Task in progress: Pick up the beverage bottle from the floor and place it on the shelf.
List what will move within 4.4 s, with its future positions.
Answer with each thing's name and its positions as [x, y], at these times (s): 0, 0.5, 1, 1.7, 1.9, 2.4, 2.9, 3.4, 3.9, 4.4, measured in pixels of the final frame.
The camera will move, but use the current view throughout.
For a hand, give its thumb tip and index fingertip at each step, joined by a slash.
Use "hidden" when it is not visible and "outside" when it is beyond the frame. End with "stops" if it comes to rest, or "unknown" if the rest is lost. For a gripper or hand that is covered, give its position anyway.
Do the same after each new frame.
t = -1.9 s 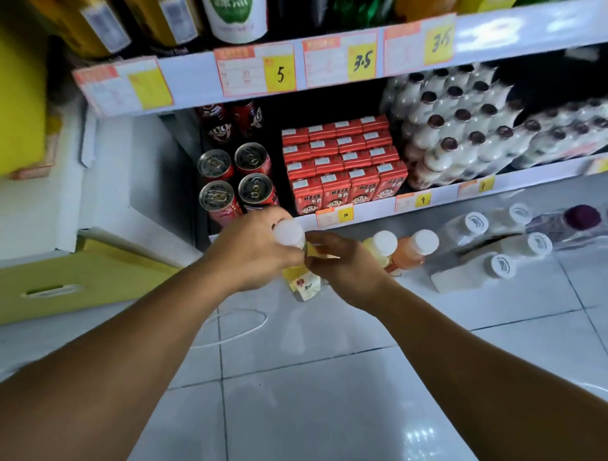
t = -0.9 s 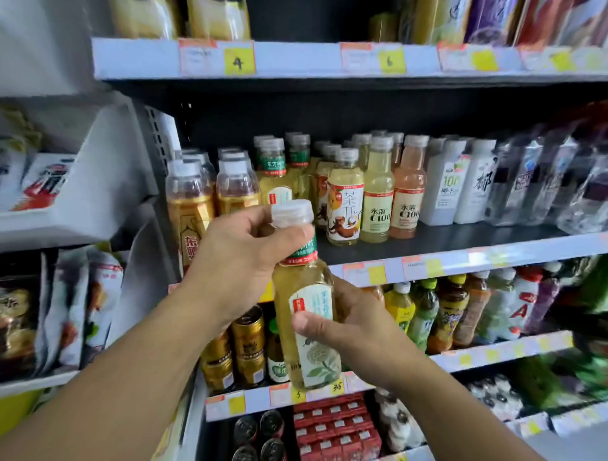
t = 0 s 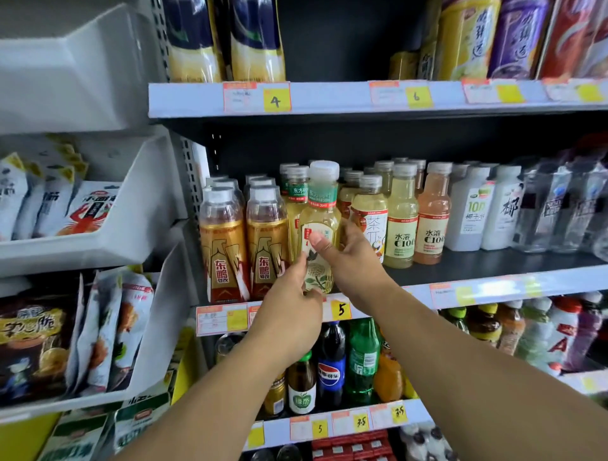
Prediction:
green-collared jasmine tea bottle: [318, 233] [308, 235] hidden hidden hidden [305, 234] stops
Cha Pi fruit tea bottle: outside outside outside outside outside outside [374, 378] [386, 347] [366, 344] [367, 345]
left hand: [316, 283]/[301, 242] [302, 297]/[301, 263] outside outside outside outside/[370, 410] [397, 389]/[393, 353] [401, 338]/[404, 341] [363, 299]/[387, 324] [333, 291]/[380, 327]
right hand: [304, 230]/[327, 218] [299, 243]/[325, 230] outside outside outside [352, 423]/[356, 410] [365, 289]/[372, 274] [377, 236]/[364, 242] [387, 249]/[348, 272] [419, 253]/[349, 261]

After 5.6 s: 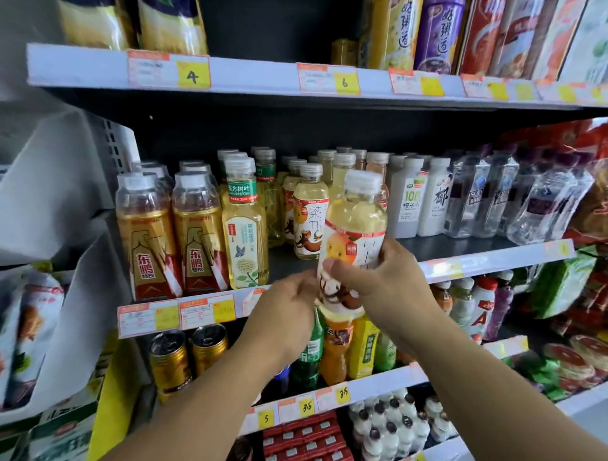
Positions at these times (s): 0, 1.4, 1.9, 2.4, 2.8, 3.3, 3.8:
Cha Pi fruit tea bottle: [351, 249] [326, 222] hidden hidden hidden [323, 223] [323, 223]
yellow C100 drink bottle: outside outside outside outside outside outside [325, 352]
left hand: [319, 274]/[344, 275] [313, 323]/[315, 297] [315, 460]/outside outside outside [335, 427]/[337, 436] [284, 283]/[328, 305]
right hand: [323, 261]/[345, 246] [321, 247]/[343, 238] outside outside outside [322, 456]/[326, 417] [320, 276]/[347, 252]

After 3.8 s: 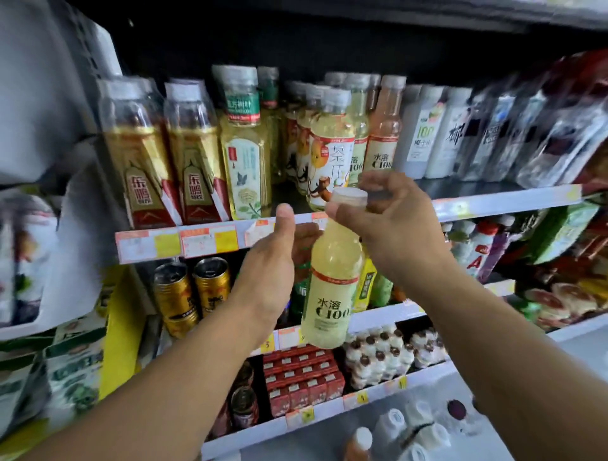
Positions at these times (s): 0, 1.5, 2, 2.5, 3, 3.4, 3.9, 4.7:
yellow C100 drink bottle: [333, 271] [173, 162] [237, 165] [370, 177] [445, 199] [418, 136] [372, 152] [368, 154]
left hand: [291, 205]/[335, 232] [113, 122]/[217, 167] [174, 124]/[261, 166] [322, 129]/[367, 168] [407, 151]/[445, 183] [372, 235]/[349, 214] [372, 229]/[338, 226] [358, 265]/[359, 240]
right hand: [328, 202]/[357, 179] [145, 73]/[171, 81] [198, 79]/[228, 90] [344, 102]/[352, 107] [425, 160]/[439, 151] [397, 128]/[427, 108] [356, 143]/[376, 114] [384, 240]/[391, 235]

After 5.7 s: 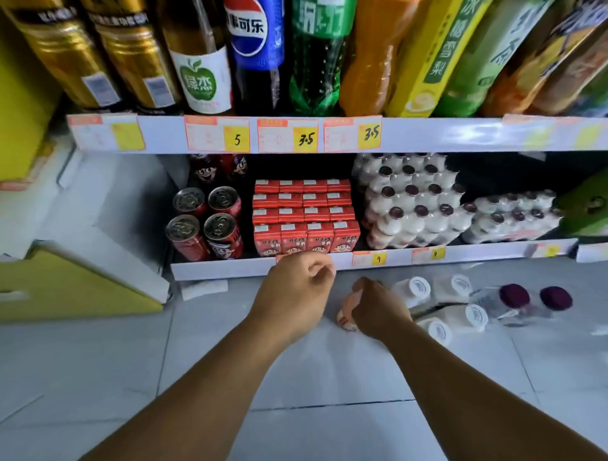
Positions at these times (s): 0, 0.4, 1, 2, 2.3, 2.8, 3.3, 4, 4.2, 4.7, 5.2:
pink C100 drink bottle: [350, 311] [354, 292] [431, 178] [460, 100] outside hidden hidden hidden hidden hidden hidden
left hand: [332, 263]/[340, 270] [353, 236]/[364, 239] [349, 108]/[435, 171] [433, 143]/[442, 143] [475, 117]/outside [405, 25]/outside unknown
right hand: [358, 307]/[354, 290] [360, 275]/[369, 252] outside outside/[417, 28] [393, 15]/outside outside unknown

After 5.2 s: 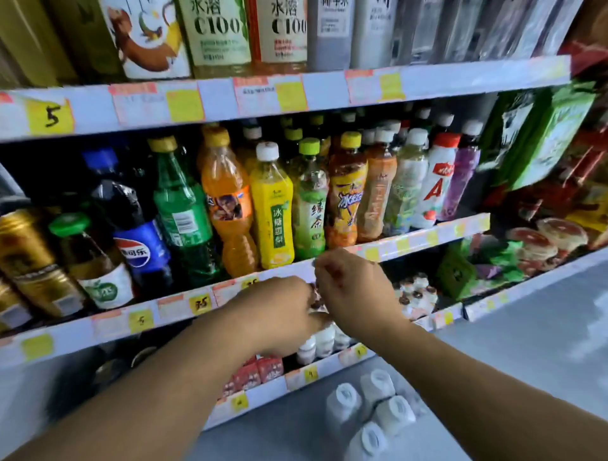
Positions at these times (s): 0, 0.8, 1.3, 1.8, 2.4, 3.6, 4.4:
white coconut water bottle: [342, 407] [342, 407] [334, 411] [280, 342] [256, 224] outside outside
left hand: [332, 315]/[301, 325] [332, 366]/[323, 369] [325, 376]/[308, 392] [264, 276]/[300, 292] [291, 214]/[299, 207] outside [373, 41]/outside
right hand: [319, 267]/[313, 270] [341, 405]/[332, 380] [334, 399]/[331, 378] [278, 276]/[281, 260] [267, 80]/[271, 111] outside outside

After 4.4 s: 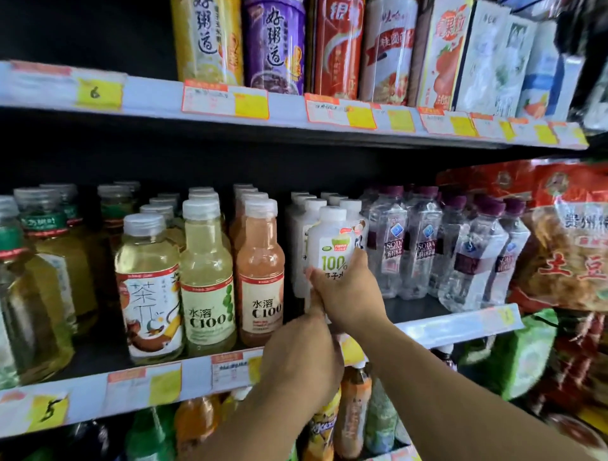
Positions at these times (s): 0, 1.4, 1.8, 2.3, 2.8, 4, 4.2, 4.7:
white coconut water bottle: outside outside outside outside outside outside outside [384, 448]
left hand: [332, 329]/[318, 269] [321, 326]/[308, 262] [320, 328]/[309, 263] [324, 347]/[324, 329] outside outside [316, 442]/outside [395, 401]/[410, 403]
right hand: [314, 267]/[339, 259] [310, 262]/[338, 257] [309, 263]/[337, 258] [337, 324]/[349, 308] outside outside outside/[336, 440] [370, 351]/[379, 328]

